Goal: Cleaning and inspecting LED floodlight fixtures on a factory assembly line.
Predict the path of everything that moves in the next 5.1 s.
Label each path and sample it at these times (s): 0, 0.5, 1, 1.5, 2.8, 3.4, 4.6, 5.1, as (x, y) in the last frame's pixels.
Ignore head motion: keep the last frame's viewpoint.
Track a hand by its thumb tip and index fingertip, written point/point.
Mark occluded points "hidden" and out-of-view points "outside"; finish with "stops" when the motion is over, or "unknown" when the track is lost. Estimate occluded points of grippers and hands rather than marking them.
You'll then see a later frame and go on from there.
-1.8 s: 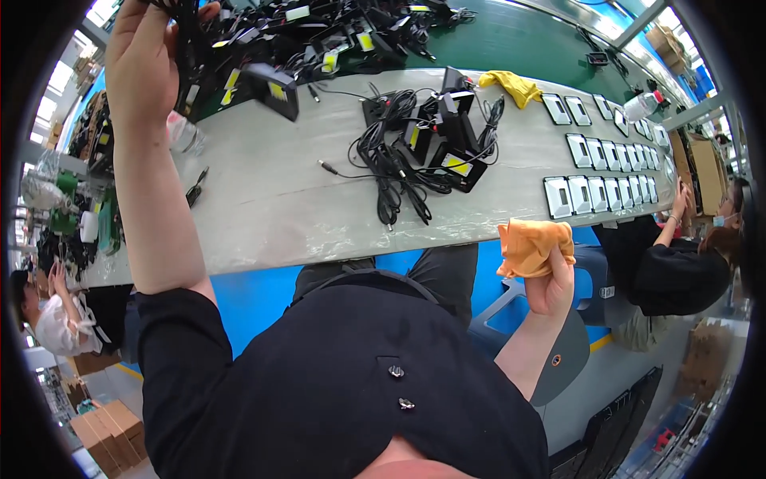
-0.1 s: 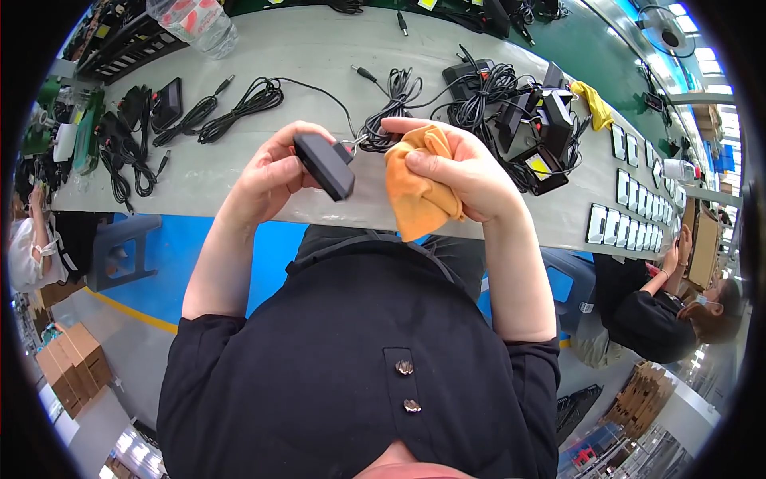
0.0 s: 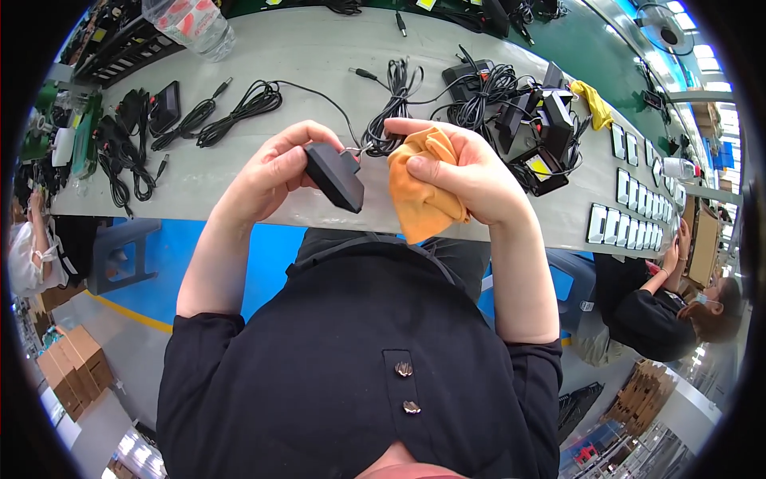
orange cleaning cloth: (425, 187) (451, 183) (471, 190) (404, 214) (556, 300) (543, 331) (567, 386) (563, 339)
black LED floodlight with cable: (334, 177) (368, 191) (337, 128) (435, 150) (448, 197) (452, 192) (598, 363) (589, 305)
silver reflector cover with black rim: (597, 224) (597, 224) (597, 224) (597, 224) (597, 224) (597, 224) (597, 224) (581, 222)
left hand: (298, 151)/(336, 137) (346, 188)/(386, 164) (267, 103)/(350, 76) (377, 102)/(451, 129) (337, 97)/(477, 119) (369, 111)/(482, 126) (477, 160)/(503, 152) (565, 235)/(589, 193)
right hand: (408, 160)/(388, 127) (433, 164)/(415, 120) (465, 179)/(458, 128) (426, 217)/(409, 181) (531, 289)/(572, 263) (521, 318)/(548, 281) (599, 374)/(605, 365) (599, 320)/(596, 309)

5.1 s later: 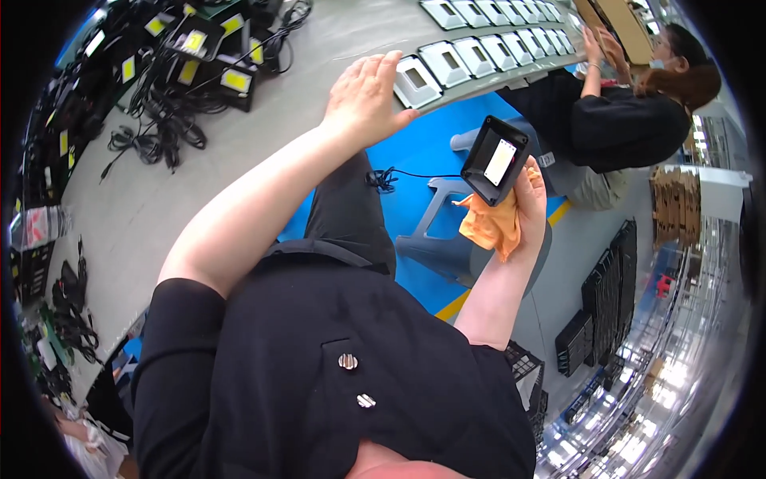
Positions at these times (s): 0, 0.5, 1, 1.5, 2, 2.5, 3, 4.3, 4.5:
orange cleaning cloth: (492, 223) (369, 196) (259, 194) (253, 200) (347, 225) (301, 223) hidden (402, 160) (396, 176)
black LED floodlight with cable: (496, 159) (291, 174) (201, 195) (204, 191) (184, 220) (130, 277) (101, 318) (74, 306) (74, 306)
silver reflector cover with black rim: (413, 81) (238, 171) (201, 203) hidden hidden hidden hidden hidden hidden
left hand: (409, 109)/(393, 48) (253, 199)/(216, 139) (237, 211)/(172, 155) (242, 205)/(198, 159) (207, 235)/(175, 198) unknown
right hand: (524, 167)/(509, 157) (329, 150)/(339, 146) (221, 170)/(228, 160) (221, 169)/(226, 159) (319, 230)/(308, 191) (258, 226)/(257, 202) (97, 293)/(91, 279) (446, 110)/(414, 93) (435, 136)/(410, 115)

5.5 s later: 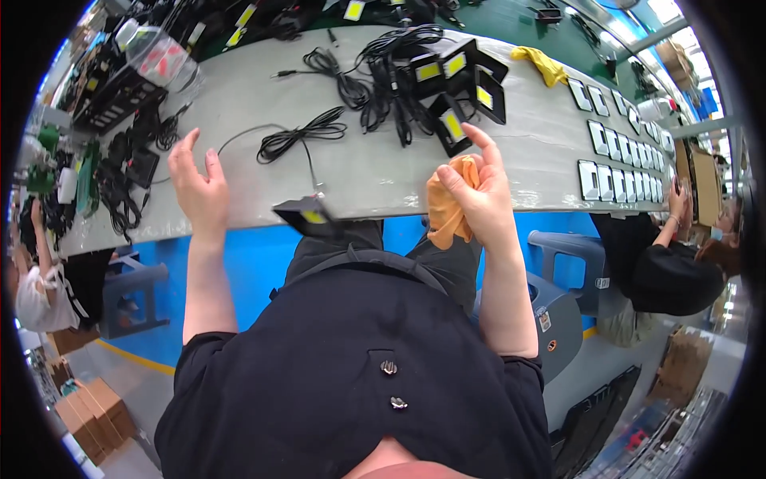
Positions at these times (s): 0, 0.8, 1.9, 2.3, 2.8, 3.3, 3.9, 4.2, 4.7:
orange cleaning cloth: (450, 201) (446, 229) (399, 241) (442, 265) (584, 291) (538, 269) (529, 308) (558, 293) (558, 292)
black LED floodlight with cable: (309, 218) (330, 143) (388, 211) (446, 220) (532, 248) (551, 248) (568, 253) (591, 257) (571, 249)
silver reflector cover with black rim: (589, 180) (589, 180) (589, 180) (589, 180) (589, 180) (589, 180) (589, 180) (589, 180) (521, 192)
left hand: (219, 152)/(215, 137) (323, 178)/(329, 104) (405, 242)/(376, 156) (445, 253)/(440, 168) (489, 302)/(533, 183) (521, 272)/(560, 216) (553, 301)/(570, 201) (569, 236)/(581, 156) (494, 209)/(516, 149)
right hand: (440, 168)/(463, 129) (470, 192)/(462, 178) (399, 234)/(396, 206) (442, 261)/(449, 230) (578, 292)/(593, 272) (532, 276)/(554, 251) (541, 274)/(547, 239) (579, 276)/(577, 260) (570, 267)/(580, 249)

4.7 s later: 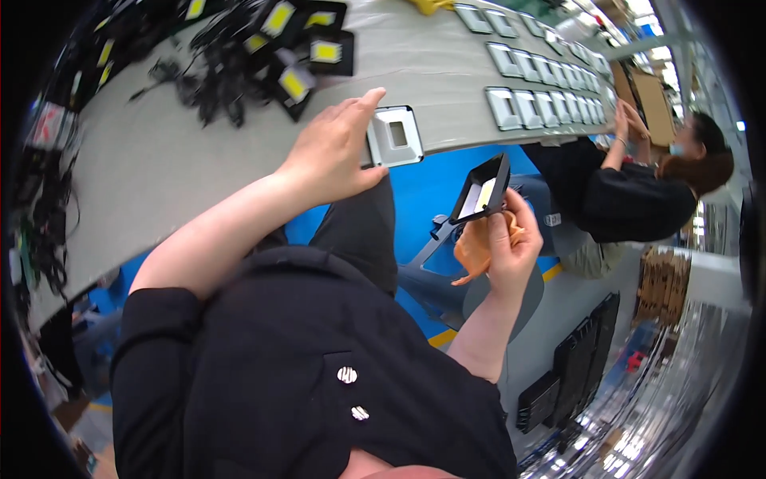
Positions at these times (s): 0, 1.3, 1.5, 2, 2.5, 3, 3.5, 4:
orange cleaning cloth: (479, 245) (221, 183) (214, 181) (225, 186) (181, 234) (296, 251) (382, 275) (410, 276)
black LED floodlight with cable: (481, 189) (184, 190) (180, 186) (158, 179) (84, 192) (72, 196) (72, 196) (73, 184)
silver reflector cover with black rim: (394, 135) (171, 206) hidden hidden hidden hidden hidden hidden
left hand: (374, 165)/(378, 88) (205, 222)/(148, 148) (200, 221)/(147, 146) (178, 197)/(151, 164) (93, 197)/(71, 183) (109, 255)/(88, 252) (99, 232)/(91, 223) (77, 182)/(73, 171)
right hand: (487, 211)/(497, 187) (226, 189)/(197, 167) (221, 184)/(193, 163) (214, 187)/(190, 144) (170, 246)/(162, 213) (277, 232)/(261, 197) (367, 244)/(364, 212) (400, 249)/(397, 219)

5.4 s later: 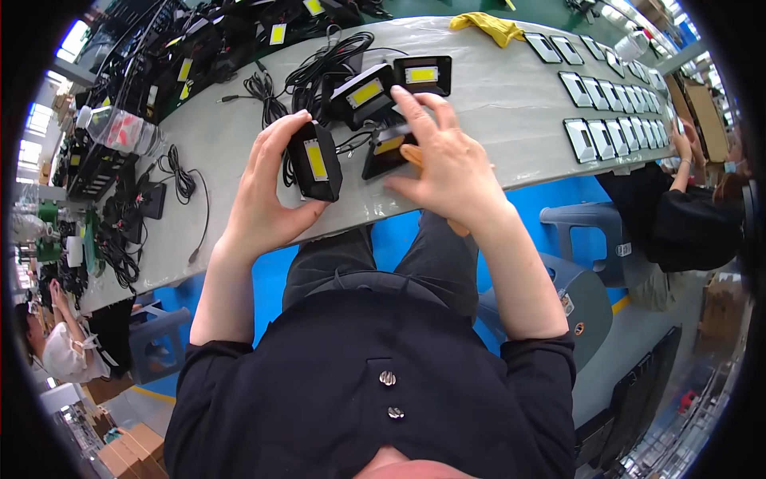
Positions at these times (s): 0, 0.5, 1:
orange cleaning cloth: (419, 162) (444, 180) (350, 146)
black LED floodlight with cable: (315, 160) (312, 178) (385, 244)
black LED floodlight with cable: (388, 150) (433, 149) (276, 93)
left hand: (319, 193)/(306, 116) (310, 207)/(299, 138) (382, 267)/(404, 253)
right hand: (397, 180)/(403, 91) (410, 180)/(445, 119) (281, 129)/(316, 78)

